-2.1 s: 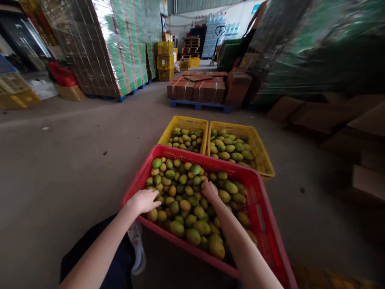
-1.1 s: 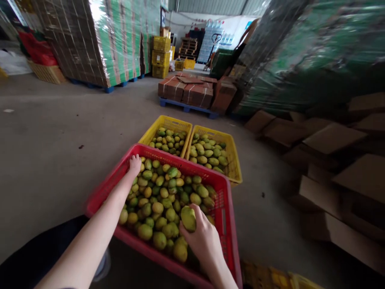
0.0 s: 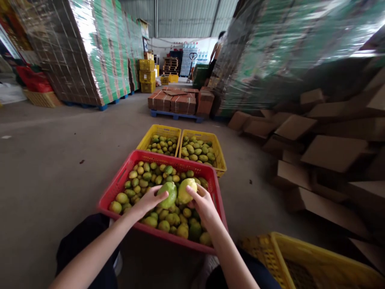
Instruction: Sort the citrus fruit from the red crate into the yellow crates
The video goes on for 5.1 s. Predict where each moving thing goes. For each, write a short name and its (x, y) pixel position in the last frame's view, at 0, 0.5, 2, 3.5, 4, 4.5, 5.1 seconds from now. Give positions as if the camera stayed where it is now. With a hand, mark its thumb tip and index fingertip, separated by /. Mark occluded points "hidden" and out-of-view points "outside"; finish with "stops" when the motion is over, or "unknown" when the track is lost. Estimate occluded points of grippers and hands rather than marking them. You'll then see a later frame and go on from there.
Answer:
yellow lemon: (187, 190) (181, 183) (174, 190) (148, 193) (148, 194) (155, 196) (159, 184)
green lemon: (167, 194) (161, 184) (153, 197) (166, 196) (165, 196) (167, 201) (176, 187)
left hand: (168, 192)/(172, 193) (169, 194)/(163, 175) (151, 181)/(159, 186) (143, 182)/(158, 189) (143, 181)/(158, 191) (157, 182)/(157, 187) (162, 188)/(157, 176)
right hand: (185, 187)/(184, 187) (182, 186)/(182, 177) (172, 183)/(173, 182) (162, 202)/(167, 189) (162, 202)/(167, 189) (165, 191)/(163, 193) (169, 193)/(178, 179)

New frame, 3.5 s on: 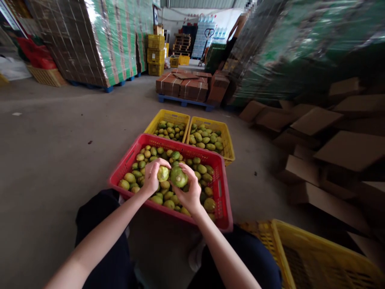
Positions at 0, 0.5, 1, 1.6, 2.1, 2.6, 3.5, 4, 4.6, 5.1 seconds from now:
yellow lemon: (162, 173) (162, 173) (166, 177) (171, 165) (175, 166) (167, 167) (165, 169) (168, 169) (166, 173) (165, 170)
green lemon: (179, 177) (178, 177) (177, 182) (189, 169) (194, 169) (194, 173) (193, 179) (193, 180) (189, 181) (187, 177)
left hand: (158, 161)/(171, 170) (158, 161)/(171, 172) (169, 164)/(168, 169) (175, 169)/(170, 158) (178, 177)/(177, 159) (162, 155)/(172, 159) (164, 159)/(171, 160) (167, 160)/(171, 160) (166, 163)/(172, 164) (164, 161)/(172, 158)
right hand: (174, 182)/(181, 170) (174, 182)/(181, 170) (176, 173)/(174, 175) (181, 174)/(191, 162) (188, 177)/(196, 163) unknown

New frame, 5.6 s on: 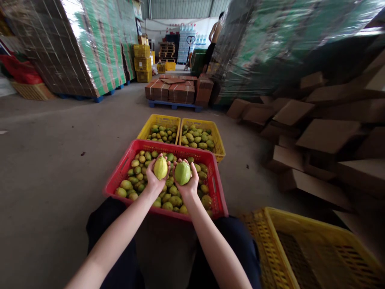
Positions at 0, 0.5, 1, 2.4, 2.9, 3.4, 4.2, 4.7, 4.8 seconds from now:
yellow lemon: (161, 168) (165, 166) (160, 264) hidden hidden hidden hidden hidden hidden
green lemon: (182, 173) (186, 169) (212, 173) hidden hidden hidden hidden hidden hidden
left hand: (156, 160)/(160, 153) (159, 157)/(164, 153) (177, 271)/(179, 265) unknown
right hand: (189, 163)/(185, 160) (193, 161)/(190, 156) (220, 167)/(216, 159) (209, 161)/(206, 159) (203, 173)/(200, 167) (198, 169)/(198, 166) (217, 170)/(212, 168) (219, 165)/(215, 165) (220, 165)/(217, 165)

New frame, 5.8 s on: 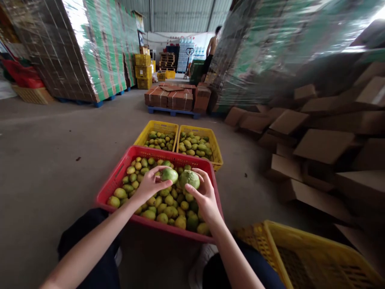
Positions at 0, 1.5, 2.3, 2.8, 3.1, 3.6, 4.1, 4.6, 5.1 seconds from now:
large green lemon: (189, 181) (182, 185) (185, 181) (180, 179) (181, 186) (178, 188) (183, 190) (177, 188) (176, 189)
small green lemon: (169, 175) (162, 180) (166, 176) (165, 173) (160, 179) (156, 181) (152, 181) (156, 185) (156, 183)
left hand: (172, 183)/(170, 171) (166, 190)/(166, 171) (170, 187)/(168, 170) (160, 172)/(161, 169) (160, 169)/(164, 173) (155, 169)/(157, 173) (151, 174)/(154, 174) (154, 178)/(158, 177) (151, 175)/(158, 175)
right hand: (186, 185)/(193, 171) (172, 191)/(185, 170) (177, 182)/(188, 174) (185, 174)/(182, 169) (188, 171)/(178, 177) (180, 176)/(177, 178) (187, 179)/(184, 180) (178, 178)/(175, 180) (180, 178)/(176, 180)

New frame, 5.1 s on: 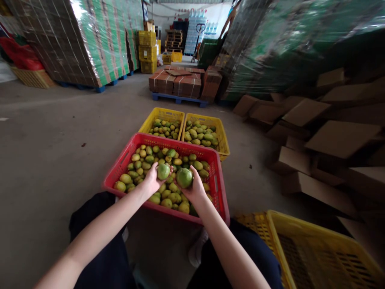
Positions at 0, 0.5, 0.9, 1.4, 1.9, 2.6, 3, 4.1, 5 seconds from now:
large green lemon: (184, 177) (184, 176) (186, 173) (188, 169) (190, 170) (194, 183) (196, 179) (193, 194) (222, 195)
small green lemon: (163, 171) (164, 172) (166, 167) (171, 163) (174, 167) (177, 172) (179, 174) (171, 186) hidden
left hand: (159, 162)/(166, 163) (162, 165)/(169, 163) (164, 161)/(170, 163) (175, 166)/(172, 155) (178, 175)/(176, 157) (174, 169)/(177, 169) (179, 172)/(182, 170) (176, 173)/(179, 183) (163, 141)/(159, 143)
right hand: (188, 166)/(184, 169) (189, 169)/(184, 167) (190, 166)/(186, 167) (186, 165)/(189, 162) (184, 177)/(196, 162) (199, 185)/(201, 178) (203, 176)/(198, 175) (195, 178)/(190, 183) (227, 182)/(226, 185)

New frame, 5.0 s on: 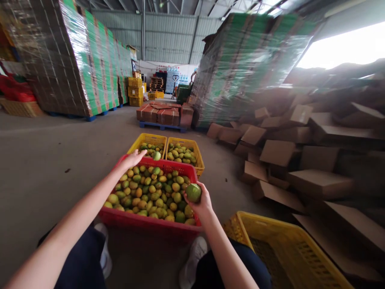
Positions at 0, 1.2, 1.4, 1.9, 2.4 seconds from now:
left hand: (148, 155)/(145, 159) (125, 209)/(123, 206) unknown
right hand: (195, 182)/(195, 185) (196, 167)/(192, 170) (188, 184)/(187, 185) (183, 208)/(182, 202) unknown

